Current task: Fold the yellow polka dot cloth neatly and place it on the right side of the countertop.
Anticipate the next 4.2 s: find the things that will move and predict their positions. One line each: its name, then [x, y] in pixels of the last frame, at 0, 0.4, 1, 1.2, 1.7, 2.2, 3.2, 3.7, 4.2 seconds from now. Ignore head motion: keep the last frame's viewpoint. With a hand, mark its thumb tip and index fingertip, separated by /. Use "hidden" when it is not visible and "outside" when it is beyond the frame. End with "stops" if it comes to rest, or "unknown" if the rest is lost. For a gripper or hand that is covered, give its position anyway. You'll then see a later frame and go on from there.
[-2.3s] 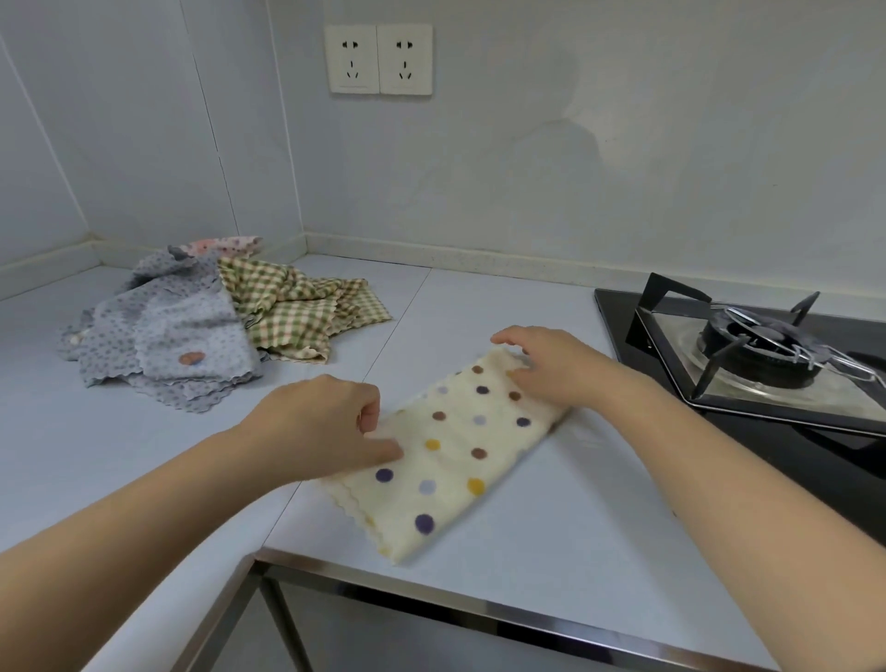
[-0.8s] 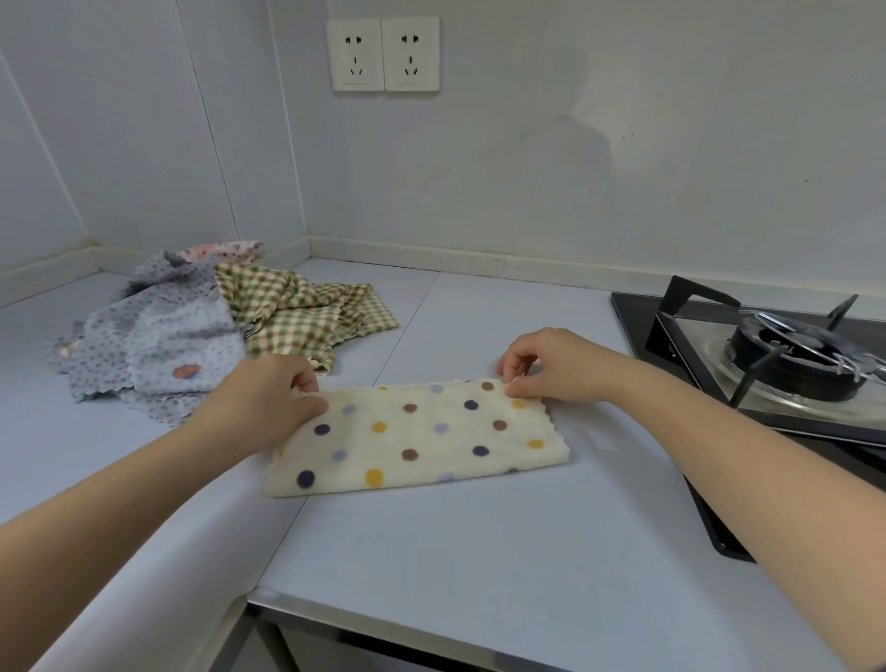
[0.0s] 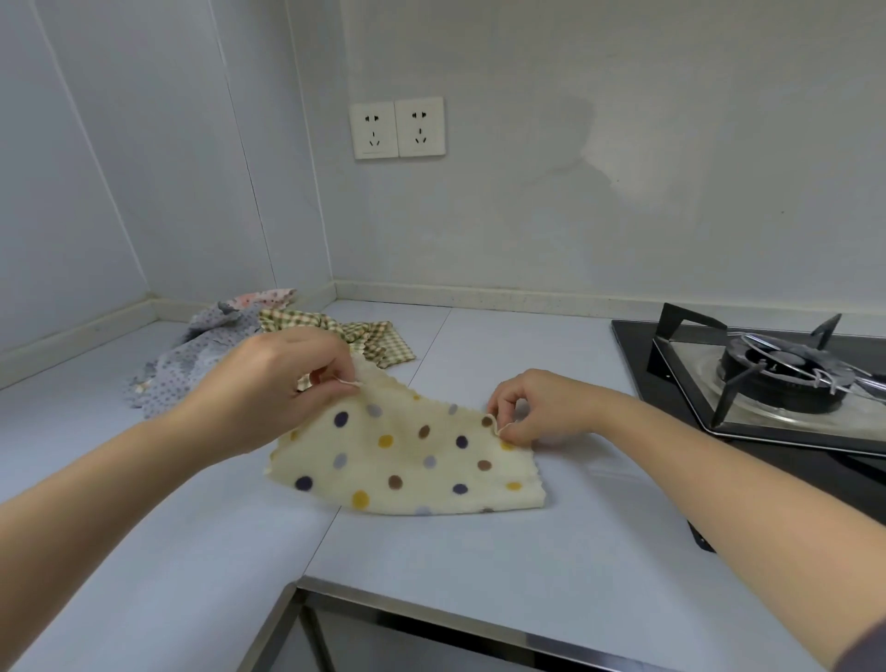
yellow polka dot cloth: [408, 450] [419, 435] [488, 392] [494, 424] [457, 475] [453, 481] [476, 405] [495, 439] [483, 449]
left hand: [356, 380]/[342, 387] [332, 380]/[319, 388] [352, 385]/[362, 376] [365, 409]/[376, 418] [366, 419]/[361, 417] [366, 449]/[343, 450] [375, 378]/[367, 373] [372, 368]/[370, 380] [490, 479]/[473, 435]
right hand: [504, 435]/[508, 434] [521, 407]/[529, 407] [601, 340]/[615, 336] [596, 363]/[608, 363] [578, 440]/[587, 438] [538, 428]/[544, 423] [588, 330]/[600, 338] [597, 357]/[596, 366] [501, 449]/[498, 415]

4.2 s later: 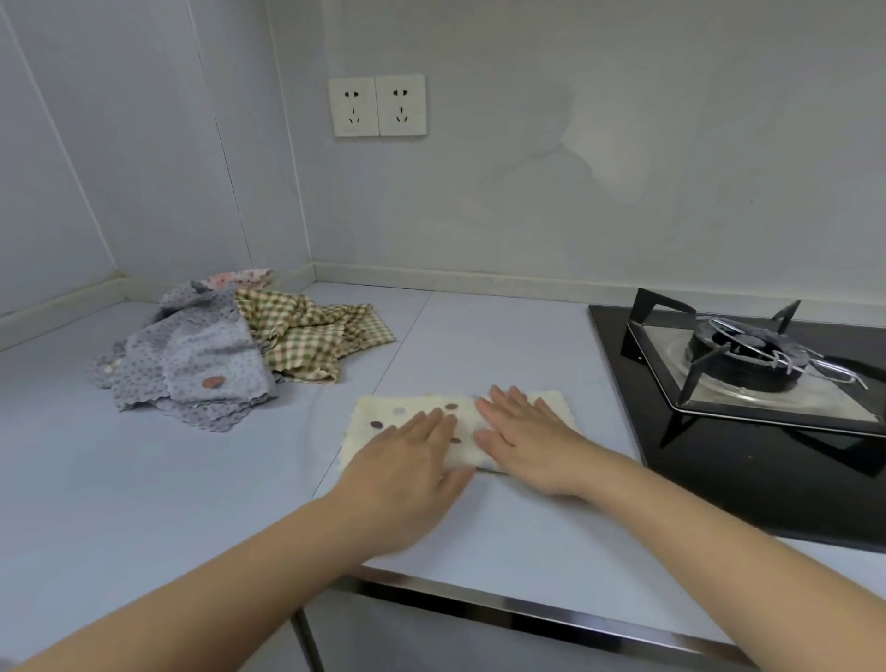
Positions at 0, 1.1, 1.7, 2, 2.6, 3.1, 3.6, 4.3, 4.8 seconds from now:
yellow polka dot cloth: [461, 427] [479, 415] [475, 436] [472, 433] [485, 432] [485, 421] [475, 413] [465, 415] [467, 429]
left hand: [467, 454]/[451, 413] [414, 418]/[435, 410] [429, 447]/[421, 400] [440, 442]/[427, 403] [455, 430]/[464, 406] [443, 422]/[445, 421] [408, 426]/[424, 377] [421, 376]/[416, 400] [426, 388]/[413, 350]
right hand: [478, 426]/[476, 395] [537, 411]/[524, 432] [533, 440]/[527, 399] [496, 438]/[499, 396] [501, 406]/[481, 382] [553, 425]/[498, 376] [501, 418]/[463, 405] [509, 387]/[521, 411] [506, 396]/[512, 374]

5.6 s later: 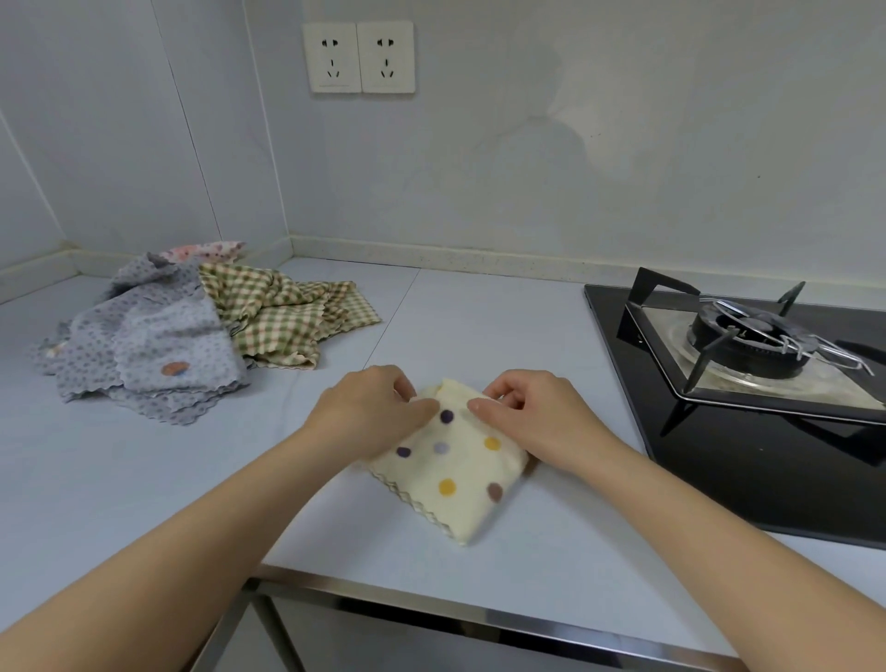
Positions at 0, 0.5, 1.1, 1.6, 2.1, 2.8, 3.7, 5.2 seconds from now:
yellow polka dot cloth: [450, 460] [443, 459] [426, 451] [431, 419] [461, 304] [660, 75] outside outside
left hand: [432, 398]/[414, 403] [446, 390]/[448, 345] [453, 365]/[429, 366] [424, 343]/[410, 333] [424, 243]/[442, 222] outside outside outside
right hand: [470, 401]/[479, 406] [469, 396]/[463, 399] [466, 416]/[482, 429] [470, 425]/[484, 434] [507, 280]/[514, 265] outside outside outside

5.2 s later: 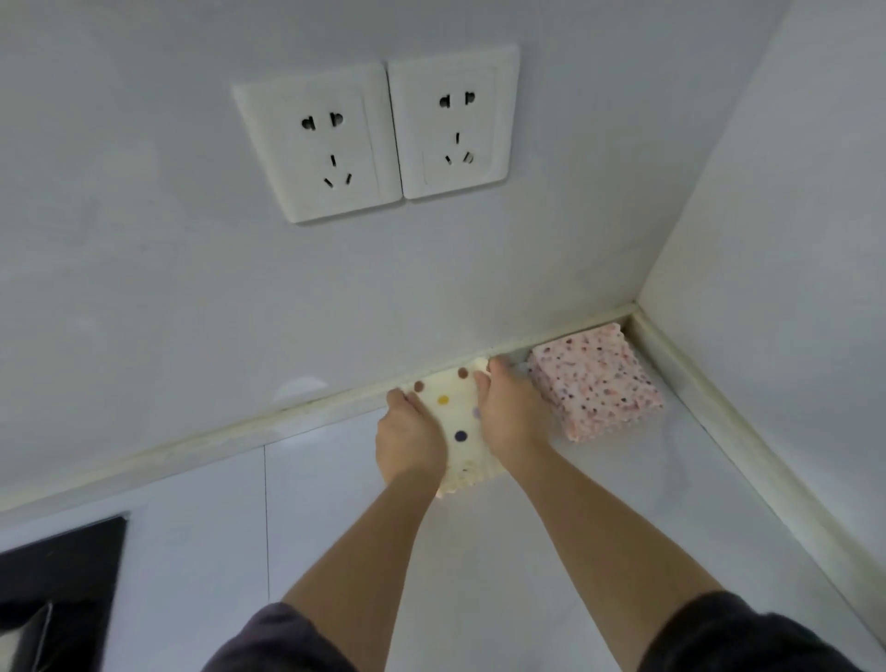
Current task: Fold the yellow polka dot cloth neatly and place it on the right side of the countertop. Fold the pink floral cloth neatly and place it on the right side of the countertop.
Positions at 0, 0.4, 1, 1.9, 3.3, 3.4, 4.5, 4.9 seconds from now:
yellow polka dot cloth: [458, 423] [458, 420] [474, 393] [474, 393] hidden hidden hidden hidden
left hand: [401, 395]/[408, 409] [446, 422]/[434, 382] [316, 570]/[289, 490] unknown
right hand: [481, 368]/[494, 375] [465, 401]/[454, 368] [388, 508]/[400, 437] unknown

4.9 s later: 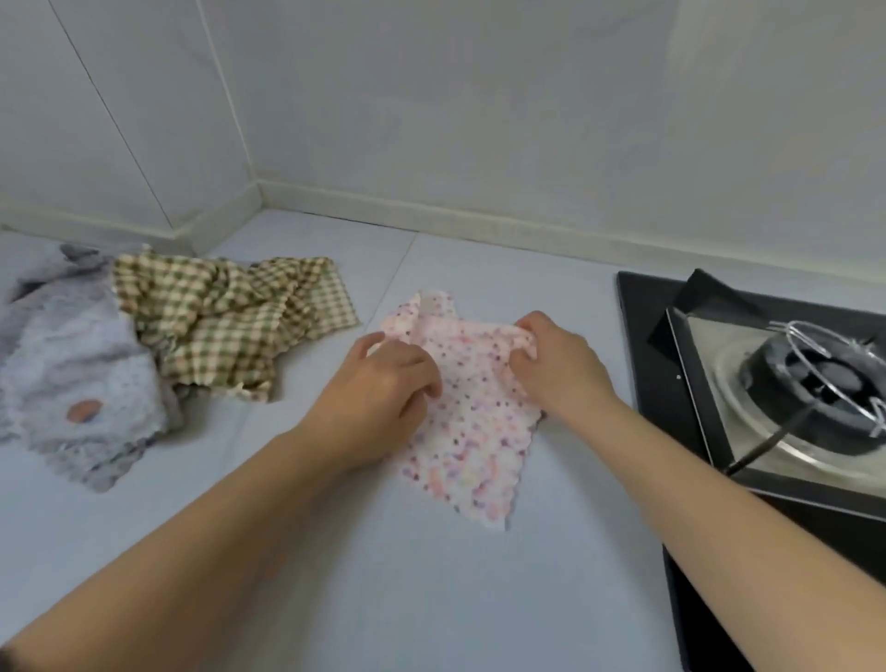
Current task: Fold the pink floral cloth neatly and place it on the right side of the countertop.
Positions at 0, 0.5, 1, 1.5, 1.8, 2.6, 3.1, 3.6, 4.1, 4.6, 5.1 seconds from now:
pink floral cloth: [464, 409] [433, 660] outside outside outside outside outside outside outside outside outside
left hand: [417, 384]/[432, 390] [354, 409]/[359, 394] [380, 504]/[422, 433] [401, 489]/[422, 434] [423, 472]/[411, 416] [431, 527]/[413, 492] [428, 489]/[401, 451] [429, 501]/[407, 423] [344, 395]/[348, 408] [335, 405]/[313, 434] [365, 423]/[345, 434]
right hand: [515, 343]/[511, 327] [502, 447]/[509, 441] [524, 452]/[531, 489] [465, 491]/[464, 447] [454, 494]/[467, 462] [488, 473]/[497, 422] [491, 485]/[489, 427] [591, 445]/[555, 423] [597, 424]/[578, 433] [586, 437]/[603, 481] [582, 460]/[603, 490]

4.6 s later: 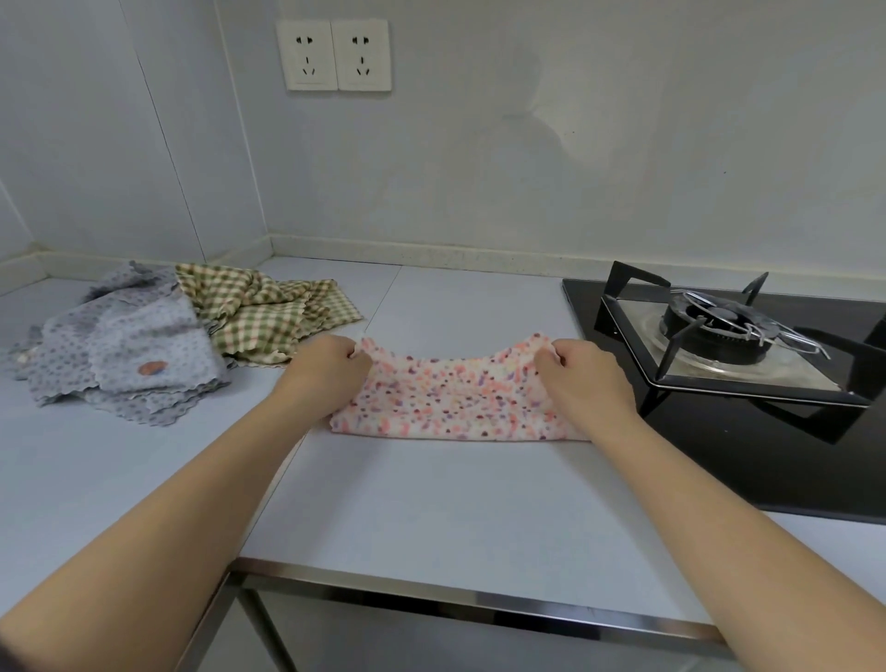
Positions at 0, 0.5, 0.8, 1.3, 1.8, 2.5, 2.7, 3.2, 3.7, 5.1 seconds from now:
pink floral cloth: [454, 398] [464, 401] [455, 396] [458, 388] [458, 395] [457, 400] [457, 379] [450, 384] [464, 373] [476, 360]
left hand: [354, 354]/[341, 366] [379, 365]/[365, 370] [368, 356]/[353, 365] [362, 356]/[351, 359] [452, 404]/[440, 363] [400, 355]/[400, 360] [424, 384]/[419, 384] [406, 359]/[416, 369] [409, 369]/[422, 386] [446, 351]/[437, 306]
right hand: [548, 354]/[564, 376] [549, 377]/[566, 388] [550, 350]/[553, 358] [552, 345]/[550, 346] [475, 396]/[476, 359] [506, 364]/[485, 352] [540, 385]/[486, 340] [485, 410]/[451, 380] [497, 364]/[478, 367] [498, 353]/[504, 347]

